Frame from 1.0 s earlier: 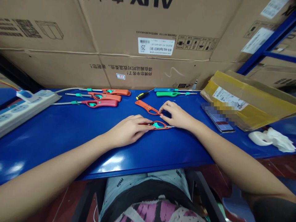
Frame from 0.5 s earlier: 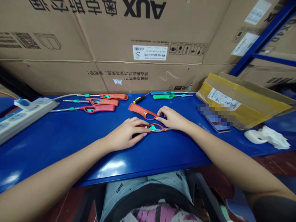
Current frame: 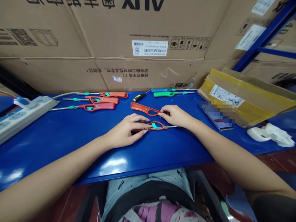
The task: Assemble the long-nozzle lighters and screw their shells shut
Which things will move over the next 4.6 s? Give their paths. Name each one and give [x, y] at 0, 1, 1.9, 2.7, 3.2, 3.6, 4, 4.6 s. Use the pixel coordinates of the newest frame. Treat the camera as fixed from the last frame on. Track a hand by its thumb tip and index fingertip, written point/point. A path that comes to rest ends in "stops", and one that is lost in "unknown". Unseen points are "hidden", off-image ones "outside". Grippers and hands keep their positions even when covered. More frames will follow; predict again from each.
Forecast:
left hand: [145, 131]/[152, 128] [139, 127]/[148, 124] [143, 126]/[141, 124] [142, 133]/[141, 129] [145, 132]/[143, 129] [145, 132]/[145, 127] [146, 130]/[144, 126] [143, 124]/[145, 121]
right hand: [159, 114]/[161, 118] [160, 114]/[161, 117] [160, 115]/[161, 117] [160, 113]/[164, 117] [150, 126]/[151, 125] [150, 127]/[152, 128] [151, 126]/[152, 127] [147, 128]/[146, 126]

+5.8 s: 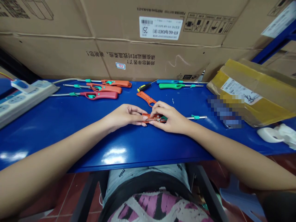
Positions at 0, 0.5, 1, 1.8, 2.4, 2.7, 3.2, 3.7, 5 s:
left hand: [152, 119]/[149, 115] [149, 117]/[148, 114] [152, 120]/[149, 116] [149, 123]/[148, 116] [152, 124]/[150, 120] [148, 124]/[148, 121] [146, 118]/[152, 114] [146, 122]/[157, 120] [144, 122]/[156, 120]
right hand: [151, 122]/[151, 120] [152, 121]/[154, 120] [152, 123]/[155, 122] [159, 121]/[157, 116] [158, 115]/[157, 116] [158, 125]/[154, 119] [161, 121]/[153, 111] [161, 117]/[157, 111] [163, 108]/[166, 108]

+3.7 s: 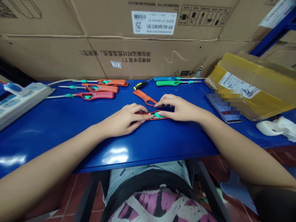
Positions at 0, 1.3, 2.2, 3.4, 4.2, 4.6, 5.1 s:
orange lighter shell cover: [146, 98] [147, 99] [150, 104] [152, 109] [151, 115] stops
left hand: [143, 121]/[154, 118] [141, 121]/[153, 118] [143, 117]/[152, 108] [137, 109]/[147, 104] [140, 121]/[144, 115] [140, 121]/[143, 115] [139, 119]/[143, 115]
right hand: [159, 115]/[154, 109] [160, 105]/[163, 106] [166, 104]/[165, 105] [162, 117]/[158, 108] [161, 121]/[153, 112] [166, 115]/[160, 114] [165, 121]/[166, 116]

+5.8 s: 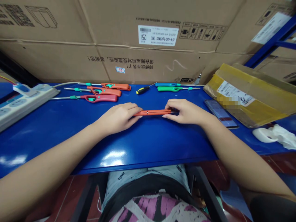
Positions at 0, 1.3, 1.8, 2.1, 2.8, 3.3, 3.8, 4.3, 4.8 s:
orange long-nozzle lighter body: [153, 113] [154, 115] [155, 114] [153, 115] [154, 114] [154, 120] [151, 115] [151, 114] [151, 112]
orange lighter shell cover: [153, 112] [154, 114] [155, 113] [153, 114] [154, 112] [154, 119] [151, 114] [151, 113] [151, 111]
left hand: [142, 116]/[142, 114] [149, 119]/[150, 114] [147, 118]/[148, 116] [149, 118]/[148, 116] [147, 119]/[151, 111] [149, 124]/[152, 118] [143, 120]/[144, 115] [140, 117]/[144, 111] [141, 116]/[143, 112]
right hand: [164, 116]/[167, 114] [157, 116]/[157, 116] [156, 117]/[159, 116] [154, 120]/[155, 115] [157, 118]/[153, 113] [155, 122]/[153, 120] [160, 123]/[165, 120] [162, 121]/[167, 119] [163, 116]/[169, 117]

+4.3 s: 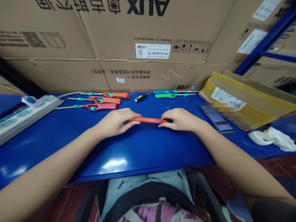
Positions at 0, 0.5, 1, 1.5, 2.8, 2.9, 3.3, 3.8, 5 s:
orange long-nozzle lighter body: [149, 120] [149, 118] [148, 123] [152, 128] [154, 130] [155, 130] [157, 130] [154, 131] [154, 131]
orange lighter shell cover: [149, 119] [149, 117] [148, 122] [152, 128] hidden hidden hidden hidden hidden
tiny silver screw: hidden hidden hidden [169, 109] [167, 110] [167, 110] [165, 109] [149, 122] [149, 121]
left hand: [138, 124]/[142, 118] [139, 123]/[141, 119] [142, 120]/[132, 128] [144, 130]/[144, 124] [144, 137]/[147, 129] [144, 137]/[147, 130] [147, 134]/[150, 128] [148, 126]/[149, 124] [149, 126]/[147, 121]
right hand: [160, 127]/[164, 124] [160, 122]/[166, 123] [163, 115]/[167, 118] [169, 112]/[171, 110] [168, 111]/[168, 109] [169, 111]/[168, 111] [166, 110]/[167, 111] [147, 122]/[150, 122] [149, 120]/[151, 121]

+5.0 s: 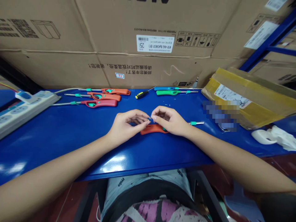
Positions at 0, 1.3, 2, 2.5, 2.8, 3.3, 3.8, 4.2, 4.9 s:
orange long-nozzle lighter body: [156, 129] [158, 129] [160, 129] [160, 129] [160, 129] [161, 129] [162, 129] [163, 128] [158, 129]
black and yellow screwdriver: [142, 94] [142, 94] [142, 94] [142, 94] [142, 94] [142, 94] [142, 94] [142, 94] [145, 89]
left hand: [151, 124]/[148, 119] [148, 137]/[149, 126] [153, 138]/[152, 125] [153, 138]/[151, 126] [153, 138]/[152, 125] [152, 138]/[152, 123] [152, 138]/[153, 123] [152, 137]/[154, 124] [146, 135]/[151, 127]
right hand: [151, 118]/[152, 119] [152, 121]/[152, 123] [150, 129]/[149, 130] [150, 131]/[150, 132] [150, 131]/[149, 131] [150, 126]/[149, 126] [175, 98]/[174, 92] [160, 95]/[155, 90] [141, 92]/[136, 86]

